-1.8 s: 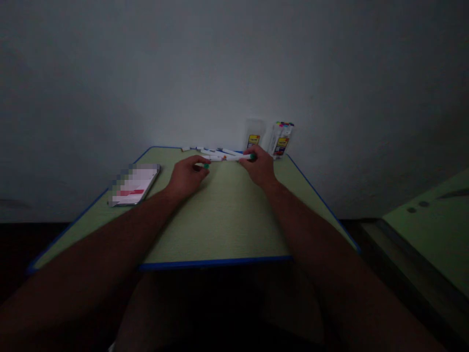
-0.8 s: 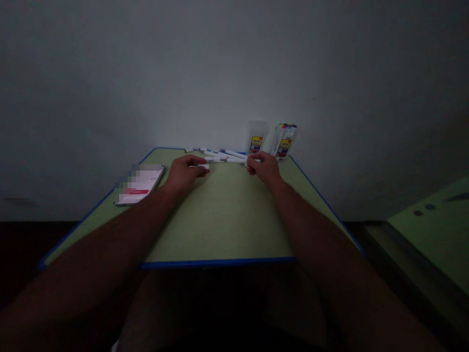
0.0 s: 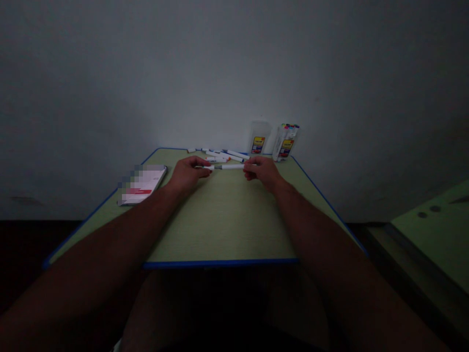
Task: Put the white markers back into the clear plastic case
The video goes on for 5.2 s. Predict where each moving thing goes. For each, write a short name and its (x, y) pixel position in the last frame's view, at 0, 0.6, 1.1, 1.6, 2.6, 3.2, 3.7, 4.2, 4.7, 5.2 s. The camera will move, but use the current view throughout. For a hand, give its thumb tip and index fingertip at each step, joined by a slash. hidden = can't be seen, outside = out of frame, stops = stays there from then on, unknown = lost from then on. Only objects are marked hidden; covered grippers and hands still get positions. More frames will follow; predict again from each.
right hand: (243, 167)/(245, 166) (240, 169)/(242, 167) (240, 170)/(241, 169) (240, 171)/(239, 169) (233, 171)/(233, 165) (238, 163)/(241, 163) (245, 163)/(245, 162) stops

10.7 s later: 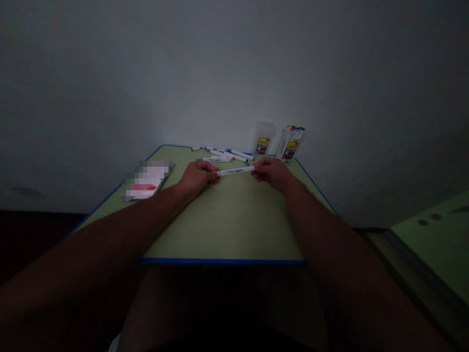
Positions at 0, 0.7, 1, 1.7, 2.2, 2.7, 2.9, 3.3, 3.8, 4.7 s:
white marker with green end: (237, 170) (238, 166) (238, 163) (239, 167) (231, 164) (228, 165) (233, 163) (238, 166) (238, 169) (236, 170)
white marker cap with green end: (218, 174) (214, 167) (215, 163) (225, 164) (212, 170) (212, 171) (213, 169) (218, 168) (219, 173) (217, 175)
left hand: (219, 175)/(218, 174) (219, 170)/(218, 164) (219, 169)/(218, 160) (228, 171)/(228, 161) (214, 175)/(216, 170) (214, 176)/(216, 171) (217, 175)/(217, 169) (220, 172)/(219, 169) (221, 177)/(219, 177) (223, 178)/(219, 178)
right hand: (251, 167)/(255, 168) (253, 166)/(254, 162) (254, 165)/(254, 162) (252, 172)/(251, 168) (244, 163)/(246, 158) (238, 164)/(239, 158) (247, 157)/(249, 158) (253, 163)/(254, 164) (251, 164)/(255, 167) (248, 164)/(253, 167)

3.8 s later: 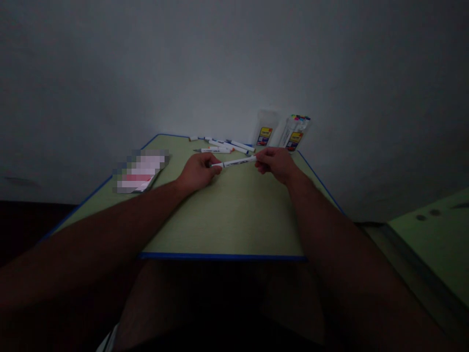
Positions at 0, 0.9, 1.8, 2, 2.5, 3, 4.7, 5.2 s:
left hand: (221, 169)/(218, 169) (222, 170)/(218, 171) (219, 168)/(221, 161) (218, 168)/(220, 161) (218, 168)/(219, 162) (222, 169)/(223, 162) (228, 180)/(228, 170) (228, 180)/(229, 171)
right hand: (252, 156)/(256, 159) (249, 156)/(254, 160) (255, 157)/(257, 150) (254, 158)/(256, 149) (248, 158)/(251, 149) (250, 145)/(254, 141) unknown

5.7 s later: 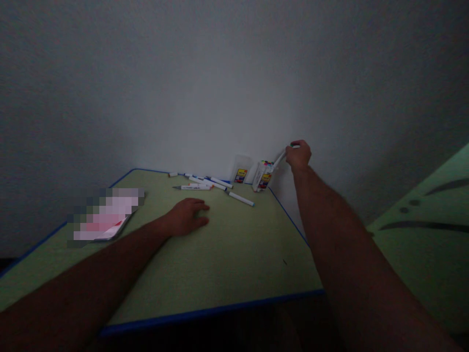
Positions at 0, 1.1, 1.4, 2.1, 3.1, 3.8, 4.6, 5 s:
white marker with green end: (279, 158) (267, 167) hidden hidden hidden hidden hidden hidden
left hand: (208, 219)/(208, 208) (208, 219)/(209, 209) (208, 219)/(208, 208) (208, 219)/(208, 209) (203, 216)/(203, 209) (203, 214)/(202, 208) (197, 182)/(202, 176) (205, 184)/(208, 182)
right hand: (288, 149)/(290, 144) (269, 164)/(271, 165) unknown

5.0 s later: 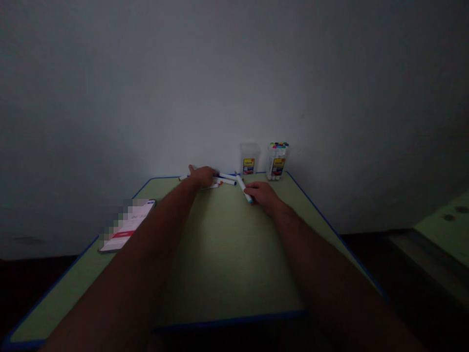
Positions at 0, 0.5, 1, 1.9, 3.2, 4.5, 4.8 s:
white marker with light blue end: (245, 190) (244, 190) (243, 193) (232, 198) stops
white marker cap with light blue end: hidden hidden (207, 190) (206, 203) (205, 206) (205, 208) (202, 200)
left hand: (216, 181)/(219, 178) (209, 175)/(214, 171) (209, 196)/(211, 189) (208, 206)/(209, 202) (208, 204)/(207, 200) (208, 202)/(205, 203) (209, 203)/(202, 205)
right hand: (243, 191)/(242, 191) (243, 191)/(242, 190) (242, 192)/(240, 191) (235, 197)/(234, 194) (236, 197)/(232, 194) (237, 199)/(234, 194) (240, 197)/(235, 196)

